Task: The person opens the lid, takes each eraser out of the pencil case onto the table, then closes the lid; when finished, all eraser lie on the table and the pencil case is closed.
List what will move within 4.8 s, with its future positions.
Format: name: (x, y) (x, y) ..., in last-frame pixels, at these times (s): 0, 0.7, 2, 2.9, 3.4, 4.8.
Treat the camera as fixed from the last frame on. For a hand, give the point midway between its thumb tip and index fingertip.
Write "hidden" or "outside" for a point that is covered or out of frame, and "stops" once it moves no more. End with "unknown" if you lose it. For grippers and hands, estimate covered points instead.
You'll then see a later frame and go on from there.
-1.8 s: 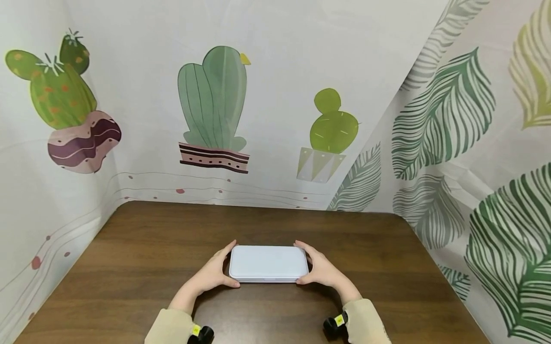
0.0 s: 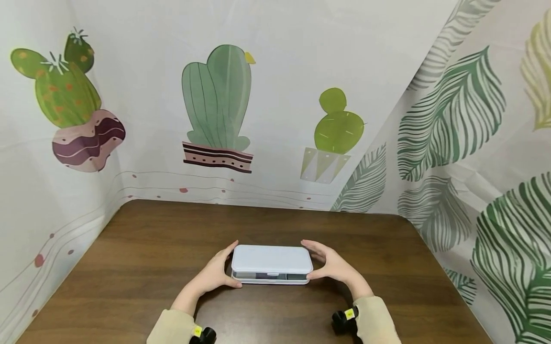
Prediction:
light blue pencil case: (271, 262) (271, 260) (272, 251) (271, 248) stops
right hand: (305, 259) (308, 261) (310, 237) (306, 236) (305, 236) (284, 233)

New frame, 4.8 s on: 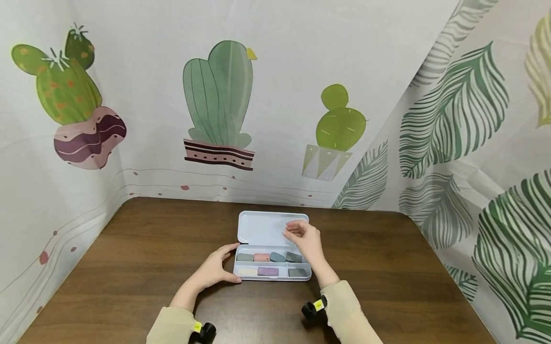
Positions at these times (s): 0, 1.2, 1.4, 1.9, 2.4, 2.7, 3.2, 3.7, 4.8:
gray eraser: (245, 257) (251, 253) (251, 253) (251, 254) (250, 254) (250, 254) (250, 254) (249, 253) (256, 248)
right hand: (286, 230) (246, 254) (245, 254) (244, 256) (244, 257) (244, 257) (245, 256) (244, 257) (258, 246)

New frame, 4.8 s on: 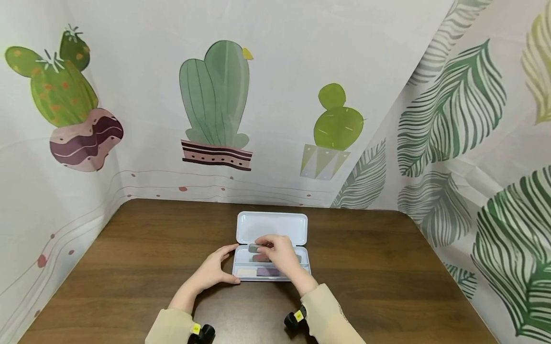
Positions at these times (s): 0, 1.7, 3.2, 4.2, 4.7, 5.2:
gray eraser: (255, 248) (315, 256) stops
right hand: (257, 246) (317, 253) (315, 249) (269, 251) (257, 256) (258, 256)

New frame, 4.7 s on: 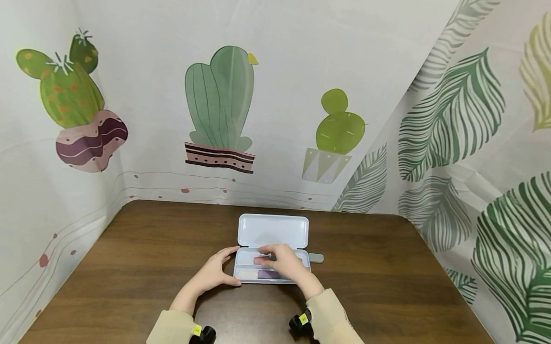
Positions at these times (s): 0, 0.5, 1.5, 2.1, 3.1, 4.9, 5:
pink eraser: (261, 260) (260, 260) (260, 260) (260, 260) (299, 247) (331, 258) (331, 258)
right hand: (258, 258) (259, 258) (260, 259) (260, 260) (300, 245) (330, 254) (330, 254)

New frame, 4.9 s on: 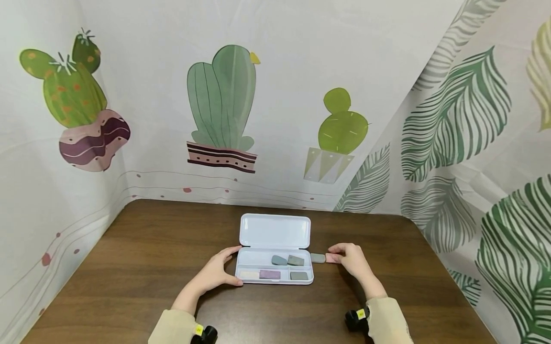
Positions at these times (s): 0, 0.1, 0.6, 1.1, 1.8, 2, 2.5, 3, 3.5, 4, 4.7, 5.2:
blue eraser: (279, 260) (279, 260) (279, 260) (279, 260) (279, 260) (279, 260) (277, 260) (276, 260) (276, 260) (276, 261) (284, 255) (315, 249)
right hand: (332, 255) (332, 255) (331, 255) (319, 248) (282, 257) (280, 258) (277, 258) (277, 259) (277, 258) (277, 259) (285, 253) (317, 246)

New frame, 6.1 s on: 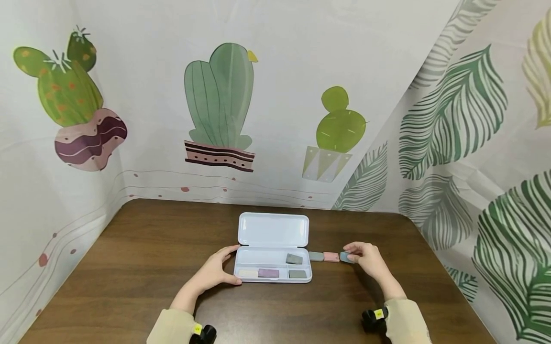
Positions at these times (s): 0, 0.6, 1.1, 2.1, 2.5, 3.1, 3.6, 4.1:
right hand: (348, 254) (346, 254) (345, 254) (315, 249) (300, 254) (292, 257) stops

